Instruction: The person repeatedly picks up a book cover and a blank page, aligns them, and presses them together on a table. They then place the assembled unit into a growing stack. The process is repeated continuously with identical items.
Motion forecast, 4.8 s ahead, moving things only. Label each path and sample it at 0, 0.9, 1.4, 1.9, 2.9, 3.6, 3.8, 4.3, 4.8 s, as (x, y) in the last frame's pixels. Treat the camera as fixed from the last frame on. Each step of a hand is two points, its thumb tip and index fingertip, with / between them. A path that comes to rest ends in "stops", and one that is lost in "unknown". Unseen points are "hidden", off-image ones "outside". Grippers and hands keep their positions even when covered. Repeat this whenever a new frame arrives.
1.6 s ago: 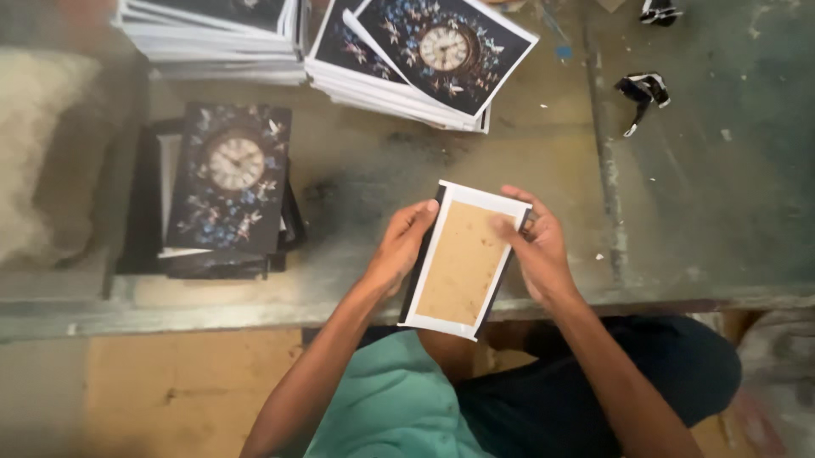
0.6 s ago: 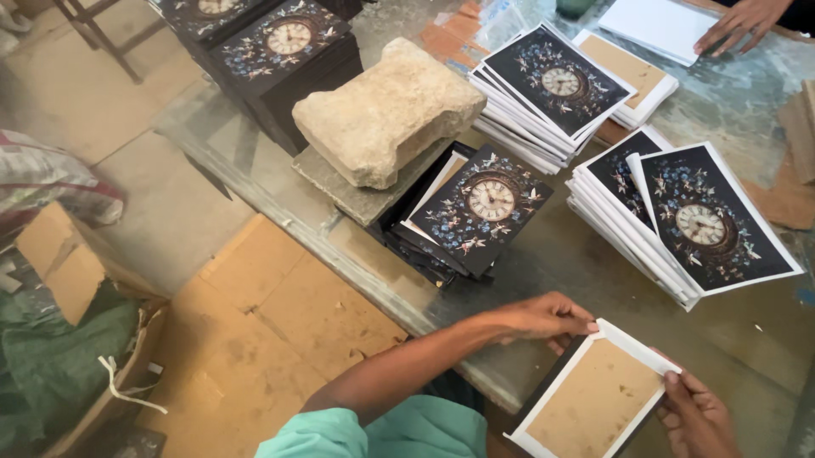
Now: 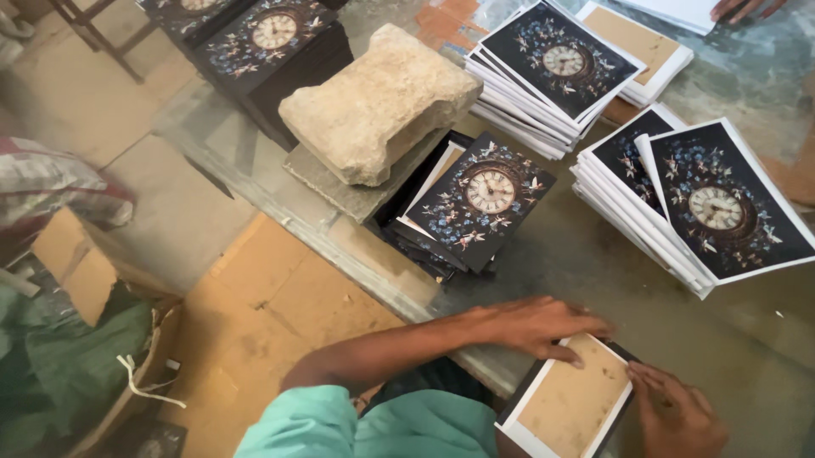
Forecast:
black clock-print book cover: (568, 401) (591, 396) (588, 396) (635, 360) (649, 387) (637, 391) (643, 394) (634, 402) (622, 387)
left hand: (579, 366)/(607, 331) (663, 325)/(704, 325) (696, 388)/(739, 384) (633, 296)/(631, 291) (623, 302)/(619, 333) (608, 319)/(619, 319) (611, 345)/(640, 313) (600, 362)/(621, 352) (667, 316)/(641, 316)
right hand: (633, 374)/(641, 369) (571, 394)/(613, 372) (565, 391)/(689, 393) (601, 376)/(744, 377) (682, 361)/(666, 359) (668, 369)/(685, 351) (664, 373)/(679, 364) (607, 389)/(645, 339) (597, 384)/(618, 354)

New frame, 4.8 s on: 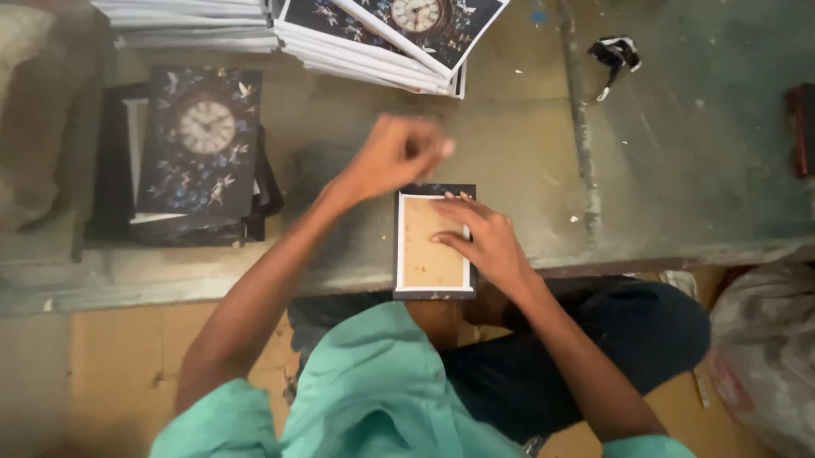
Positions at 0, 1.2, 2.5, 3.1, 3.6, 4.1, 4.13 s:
black clock-print book cover: (434, 242) (435, 230) (161, 128) stops
black clock-print book cover: (418, 18) (418, 18) outside (535, 165) (440, 283) (433, 206) (429, 203)
left hand: (447, 151)/(433, 163) (473, 179)/(448, 168) (425, 105)/(456, 22) (458, 119)/(457, 111) (424, 266)/(463, 229) (407, 190)/(426, 156) (406, 192)/(424, 160)
right hand: (436, 243)/(437, 207) (420, 264)/(483, 167) (450, 218)/(452, 188) (511, 211)/(528, 149) (477, 263)/(472, 229) (451, 178)/(452, 155) (452, 181)/(451, 161)

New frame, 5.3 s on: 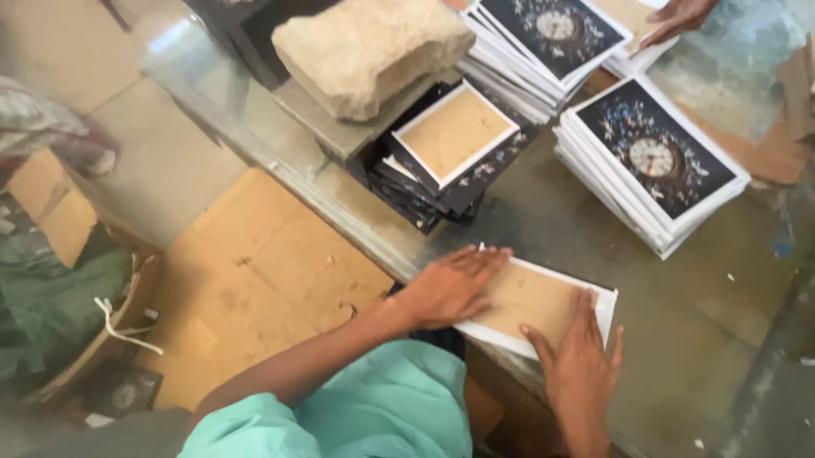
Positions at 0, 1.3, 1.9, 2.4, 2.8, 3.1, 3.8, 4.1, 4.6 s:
black clock-print book cover: (535, 305) (562, 359) (578, 321) (574, 315) (566, 308) (574, 316) (575, 311) (581, 335) (569, 350)
left hand: (491, 301)/(501, 248) (537, 336)/(595, 327) (545, 296)/(578, 275) (541, 295)/(570, 278) (540, 296)/(562, 287) (555, 299)/(563, 287) (580, 284)/(582, 264) (570, 309)/(557, 307) (581, 268)/(561, 301)
right hand: (524, 326)/(585, 288) (594, 359)/(605, 338) (609, 316)/(621, 300) (588, 315)/(606, 301) (552, 318)/(578, 289) (575, 329)/(649, 307) (527, 330)/(579, 290) (621, 335)/(683, 330) (654, 332)/(633, 327)

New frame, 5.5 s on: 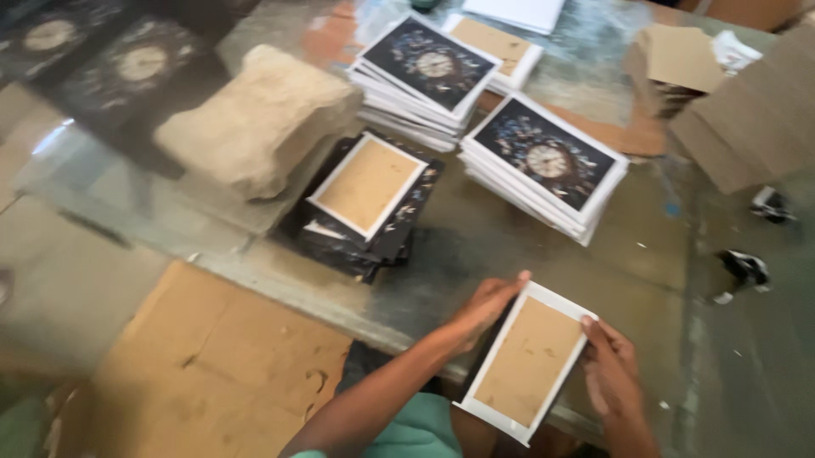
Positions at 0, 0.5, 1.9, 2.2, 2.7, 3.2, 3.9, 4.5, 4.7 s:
black clock-print book cover: (525, 361) (521, 361) (508, 358) (500, 359) (503, 360) (502, 355) (623, 263) (537, 349) (532, 355)
left hand: (522, 282)/(512, 290) (523, 286)/(527, 298) (515, 321)/(525, 311) (559, 261)/(554, 255) (553, 282)/(603, 283) (594, 322)/(641, 311) (542, 273)/(557, 244) (527, 288)/(526, 293) (524, 287)/(526, 297)
right hand: (588, 322)/(576, 321) (581, 319)/(567, 312) (526, 342)/(546, 299) (519, 347)/(529, 310) (514, 349)/(574, 312) (516, 340)/(622, 315) (629, 342)/(676, 320) (612, 330)/(588, 325) (601, 330)/(579, 328)

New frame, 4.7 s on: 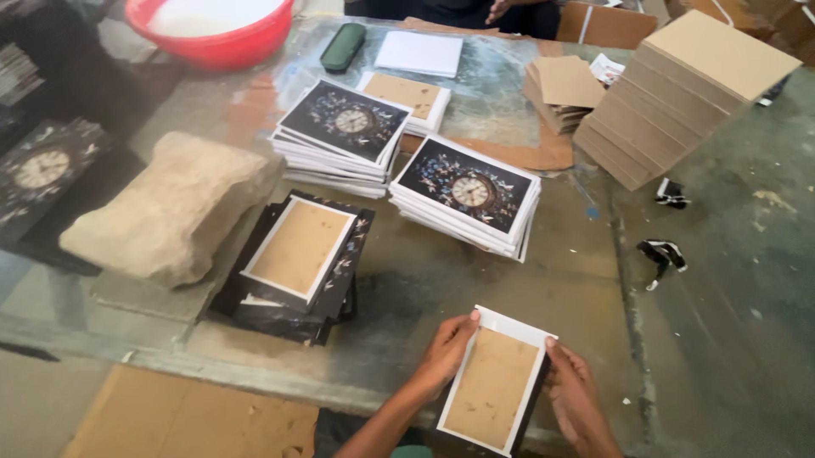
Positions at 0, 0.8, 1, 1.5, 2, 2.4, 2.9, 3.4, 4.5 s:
black clock-print book cover: (494, 384) (494, 379) (494, 386) (493, 386) (473, 385) (479, 398) (474, 390) (469, 386) (294, 253)
left hand: (471, 318)/(479, 326) (473, 307)/(479, 327) (475, 312)/(482, 342) (480, 329)/(489, 332) (463, 329)/(469, 310) (473, 371)/(486, 343) (483, 241)/(482, 224) (534, 278)/(560, 251) (329, 311)/(322, 273)
right hand: (553, 344)/(534, 346) (542, 348)/(535, 340) (539, 348)/(530, 341) (534, 347)/(528, 336) (510, 348)/(512, 335) (492, 393)/(507, 320) (481, 394)/(484, 361) (473, 380)/(558, 329) (515, 364)/(555, 333)

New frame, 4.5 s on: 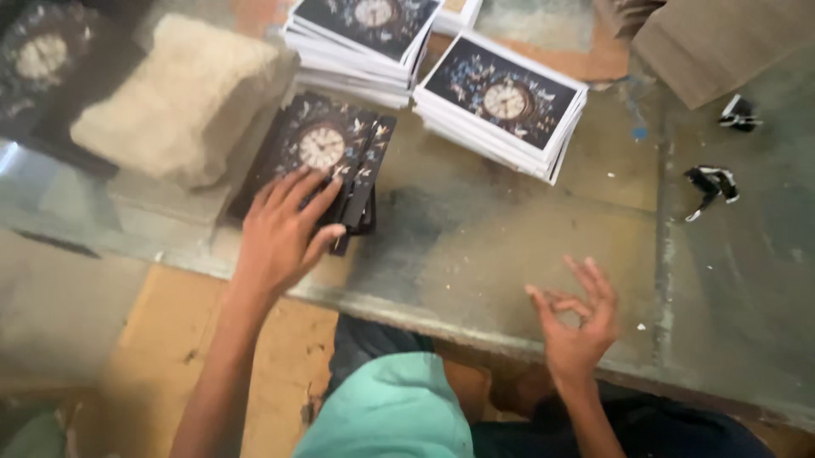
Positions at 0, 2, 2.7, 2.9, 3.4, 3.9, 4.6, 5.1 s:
black clock-print book cover: (502, 94) (502, 94) (502, 94) (502, 94) (495, 103) (492, 103) (571, 24) (549, 302)
left hand: (348, 218)/(341, 176) (467, 301)/(470, 290) (542, 165)/(566, 119) (545, 167)/(545, 153) (530, 177)/(529, 173) (527, 168)/(527, 167) (568, 83)/(563, 76) (511, 160)/(519, 172)
right hand: (537, 288)/(586, 260) outside (653, 216)/(672, 227) (619, 232)/(634, 234) (637, 228)/(648, 231) (634, 231)/(641, 234) (626, 232)/(662, 197) (594, 324)/(581, 303)

